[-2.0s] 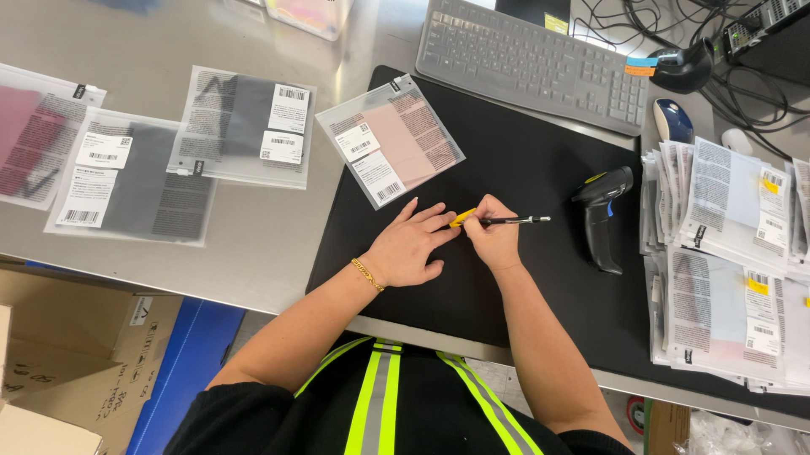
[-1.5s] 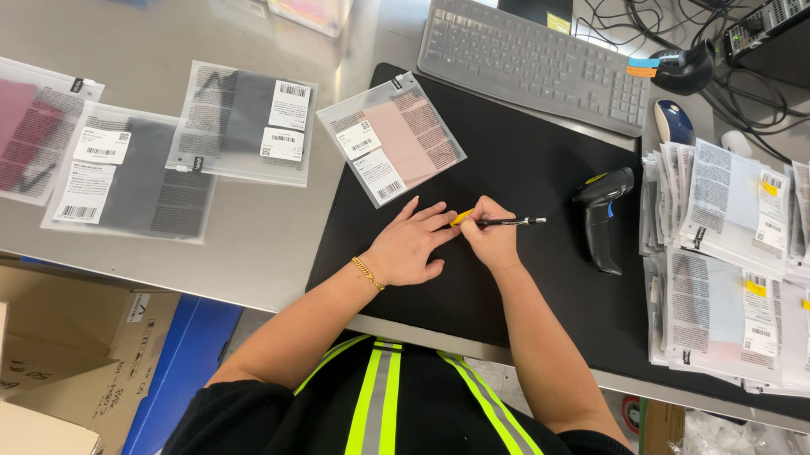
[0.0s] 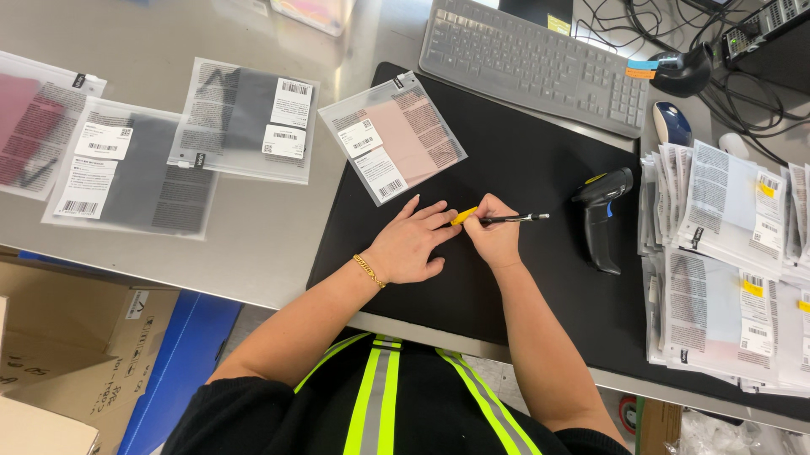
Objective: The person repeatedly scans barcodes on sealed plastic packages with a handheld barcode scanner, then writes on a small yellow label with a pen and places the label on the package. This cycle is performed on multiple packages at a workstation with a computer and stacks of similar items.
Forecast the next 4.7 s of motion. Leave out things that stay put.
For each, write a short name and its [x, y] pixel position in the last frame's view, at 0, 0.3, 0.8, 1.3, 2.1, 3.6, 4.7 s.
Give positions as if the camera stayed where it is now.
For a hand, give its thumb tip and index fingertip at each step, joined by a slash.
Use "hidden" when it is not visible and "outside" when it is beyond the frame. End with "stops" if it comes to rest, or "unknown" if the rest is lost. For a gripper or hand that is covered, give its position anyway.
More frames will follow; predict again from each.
black mechanical pencil with silver tip: [509, 219] [508, 220] [514, 259] [601, 289] [572, 295] [600, 282] [592, 273]
left hand: [438, 263]/[458, 229] [438, 263]/[458, 229] [474, 291]/[467, 295] [466, 281]/[472, 278] [485, 307]/[478, 310] [268, 336]/[253, 327] [406, 37]/[402, 41]
right hand: [472, 213]/[479, 221] [478, 210]/[484, 219] [487, 253]/[487, 271] [696, 265]/[660, 284] [669, 274]/[626, 287] [659, 244]/[649, 277] [660, 253]/[622, 266]

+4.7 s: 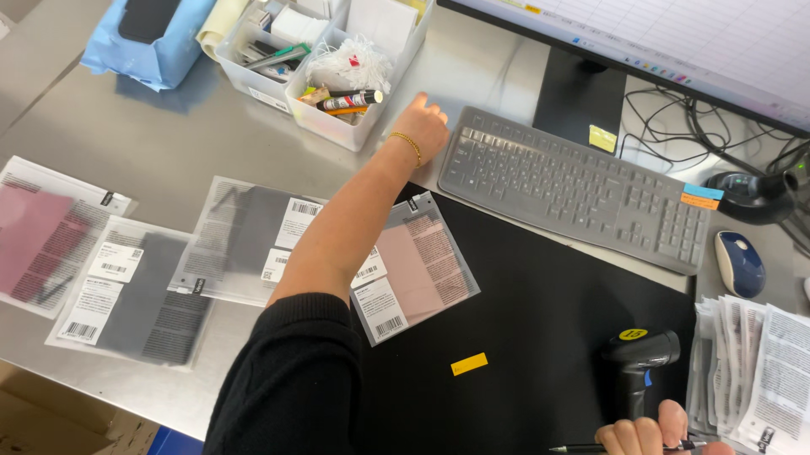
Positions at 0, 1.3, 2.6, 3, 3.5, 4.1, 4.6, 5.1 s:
black mechanical pencil with silver tip: [629, 447] outside outside outside outside outside outside outside
left hand: [434, 139]/[430, 140] [374, 183]/[395, 176] [256, 450]/[256, 392] outside [253, 428]/[261, 435] outside outside outside
right hand: [726, 445]/[670, 451] outside outside outside outside outside outside outside

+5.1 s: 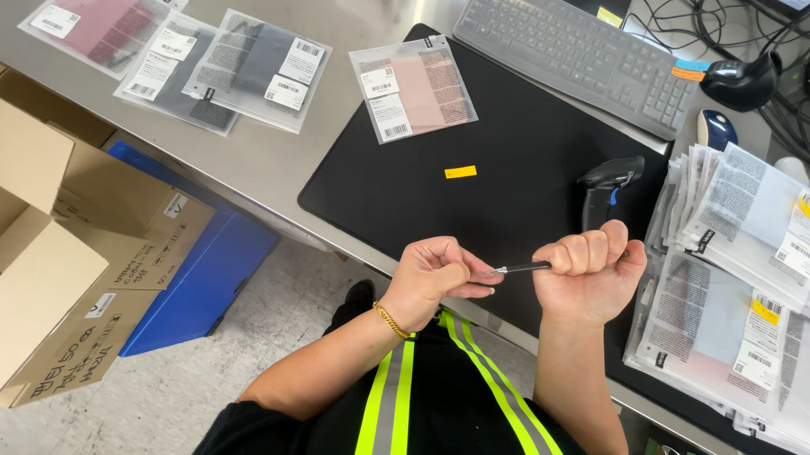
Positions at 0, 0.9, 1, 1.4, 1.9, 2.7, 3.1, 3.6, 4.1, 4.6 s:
left hand: [468, 265]/[457, 276] [469, 268]/[457, 280] [470, 269]/[458, 281] [471, 271]/[459, 283] [473, 274]/[463, 284] [474, 275]/[465, 286] [476, 274]/[475, 282] [452, 274]/[445, 263] [457, 279]/[446, 265] [459, 280]/[449, 264]

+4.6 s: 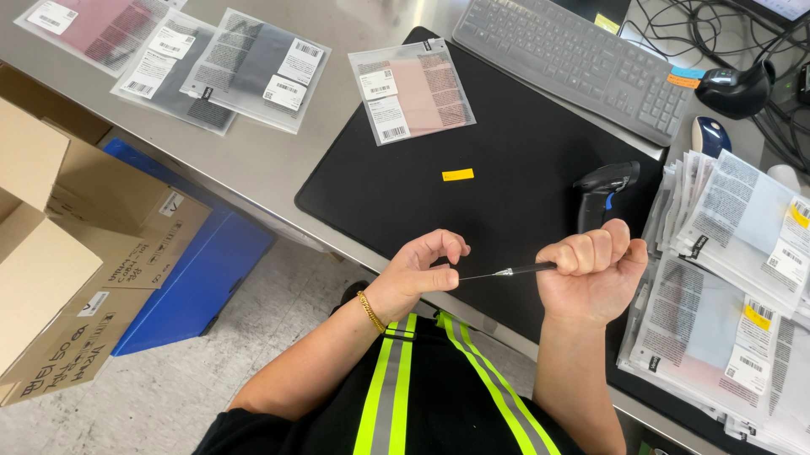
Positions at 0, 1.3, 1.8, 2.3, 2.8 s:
left hand: [458, 280]/[448, 264] [463, 284]/[465, 267] stops

